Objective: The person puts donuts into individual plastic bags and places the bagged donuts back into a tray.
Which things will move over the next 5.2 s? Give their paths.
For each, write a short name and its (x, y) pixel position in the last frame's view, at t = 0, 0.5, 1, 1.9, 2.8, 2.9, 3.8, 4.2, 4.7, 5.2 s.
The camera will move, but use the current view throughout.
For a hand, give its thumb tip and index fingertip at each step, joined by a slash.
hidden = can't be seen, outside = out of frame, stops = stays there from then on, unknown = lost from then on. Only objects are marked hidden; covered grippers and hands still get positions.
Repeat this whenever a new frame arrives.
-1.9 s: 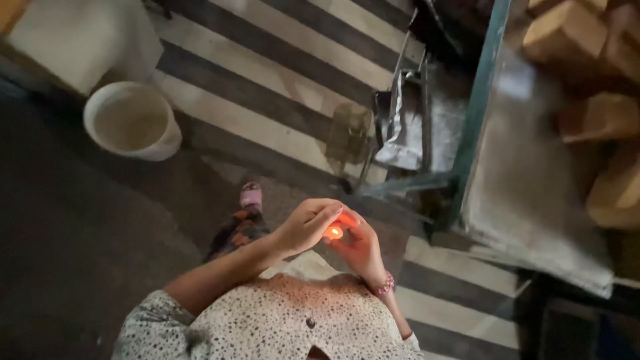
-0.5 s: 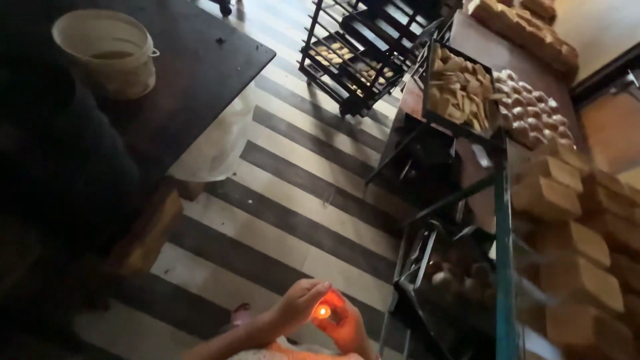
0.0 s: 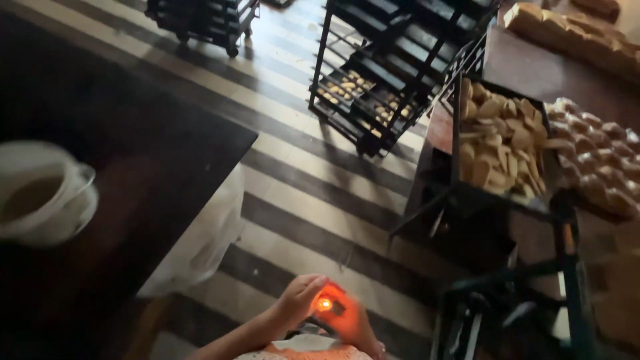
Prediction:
small white lit candle: (329, 305) (335, 145) (316, 62) outside outside outside outside outside outside outside
left hand: (325, 280)/(335, 295) (327, 126)/(337, 135) (310, 41)/(318, 50) outside outside outside outside outside outside outside
right hand: (321, 312)/(319, 294) (328, 150)/(327, 136) (311, 66)/(310, 58) outside outside outside outside outside outside outside

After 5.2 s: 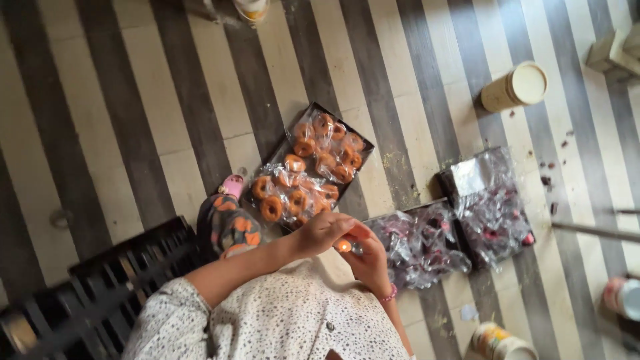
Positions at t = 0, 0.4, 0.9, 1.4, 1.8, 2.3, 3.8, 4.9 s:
small white lit candle: (347, 247) (287, 192) (270, 157) (275, 40) outside outside (498, 65) (385, 151)
left hand: (349, 219)/(364, 232) (288, 158)/(301, 179) (281, 122)/(293, 145) outside/(293, 6) outside outside (525, 80)/(505, 76) (414, 80)/(415, 80)
right hand: (340, 247)/(344, 235) (281, 192)/(288, 178) (266, 159)/(277, 140) (266, 37)/(285, 27) outside outside (498, 68)/(499, 79) (385, 149)/(385, 154)

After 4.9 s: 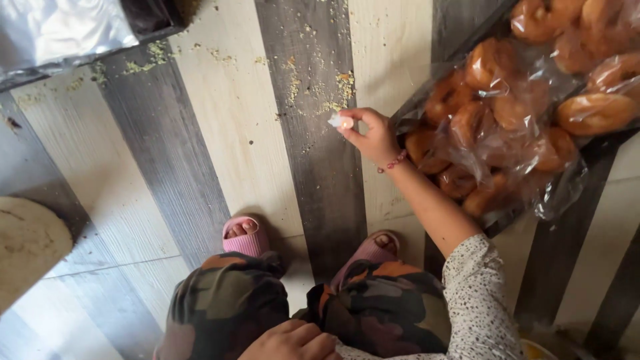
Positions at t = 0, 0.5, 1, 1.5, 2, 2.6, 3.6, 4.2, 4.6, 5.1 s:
small white lit candle: (341, 122) (350, 123) (353, 123) (354, 118) (349, 114) (342, 107) stops
left hand: (329, 357)/(324, 357) outside outside outside outside outside/(324, 355) outside/(322, 357) outside/(324, 358) outside outside
right hand: (341, 127)/(344, 113) (347, 123)/(351, 113) (352, 123)/(355, 112) (353, 118)/(355, 107) (345, 117)/(350, 104) (342, 112)/(347, 100) (340, 106)/(344, 96) (339, 110)/(343, 99) stops

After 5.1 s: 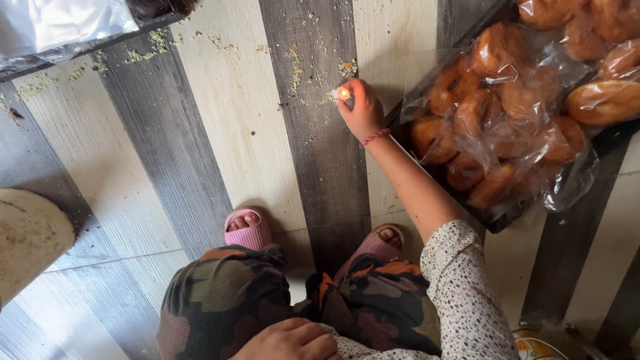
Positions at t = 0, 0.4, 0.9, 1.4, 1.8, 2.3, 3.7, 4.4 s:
small white lit candle: (341, 94) (339, 94) (343, 96) (343, 96) (343, 96) (343, 96) (317, 62) (316, 51)
donut in clear plastic bag: (475, 113) (475, 113) (475, 113) (475, 113) (475, 113) (480, 168) (394, 197) (406, 206)
left hand: outside/(333, 356) outside/(328, 357) outside outside/(315, 356) (371, 207)/(375, 188) (430, 187)/(450, 139) (321, 81)/(309, 81) (321, 73)/(312, 59)
right hand: (338, 98)/(347, 89) (337, 97)/(344, 89) (339, 108)/(354, 79) (397, 150)/(407, 139) (474, 163)/(507, 149) (482, 195)/(487, 194) (437, 204)/(424, 203) (442, 220)/(427, 219)

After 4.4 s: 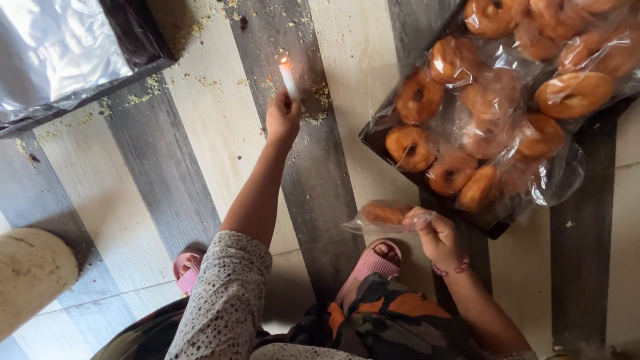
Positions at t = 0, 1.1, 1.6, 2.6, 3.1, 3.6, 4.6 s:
small white lit candle: (290, 82) (316, 100) (317, 111) stops
donut in clear plastic bag: (386, 213) (384, 206) (382, 209) (383, 218) (381, 217) (381, 204) (353, 217)
left hand: (297, 101)/(290, 90) (311, 106)/(312, 94) (309, 113)/(309, 107) (311, 111)/(307, 107) (310, 126)/(296, 103) (360, 231)/(369, 208) (360, 207)/(361, 209)
right hand: (420, 222)/(408, 224) (408, 217)/(404, 221) (409, 222)/(402, 223) (417, 231)/(413, 235) (414, 232)/(408, 233) (414, 220)/(408, 222) (360, 230)/(364, 220)

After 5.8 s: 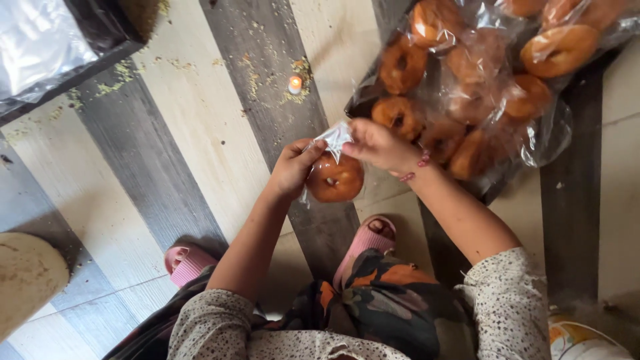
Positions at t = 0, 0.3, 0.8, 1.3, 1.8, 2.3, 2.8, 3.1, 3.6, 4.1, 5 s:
donut in clear plastic bag: (335, 177) (320, 146) (313, 131) (310, 130) (322, 153) (349, 150) (343, 152) (343, 153) (389, 94) (392, 72) (419, 73)
donut in clear plastic bag: (402, 65) (402, 65) (402, 65) (402, 65) (402, 65) (402, 65) (402, 65) (407, 57) (465, 91) (475, 100) (387, 163)
left hand: (322, 145)/(329, 151) (300, 115)/(309, 119) (291, 103)/(298, 104) (288, 102)/(295, 103) (315, 142)/(321, 141) (357, 176)/(355, 175) (326, 151)/(331, 160) (319, 152)/(324, 162) (349, 91)/(354, 100) (368, 65)/(357, 67) (345, 155)/(349, 167)
right hand: (347, 142)/(340, 127) (321, 111)/(316, 116) (316, 93)/(315, 94) (314, 91)/(315, 92) (335, 134)/(341, 130) (358, 151)/(376, 135) (383, 110)/(392, 92) (370, 85)/(375, 51) (513, 110)/(520, 100) (521, 124)/(518, 116) (412, 225)/(413, 143)

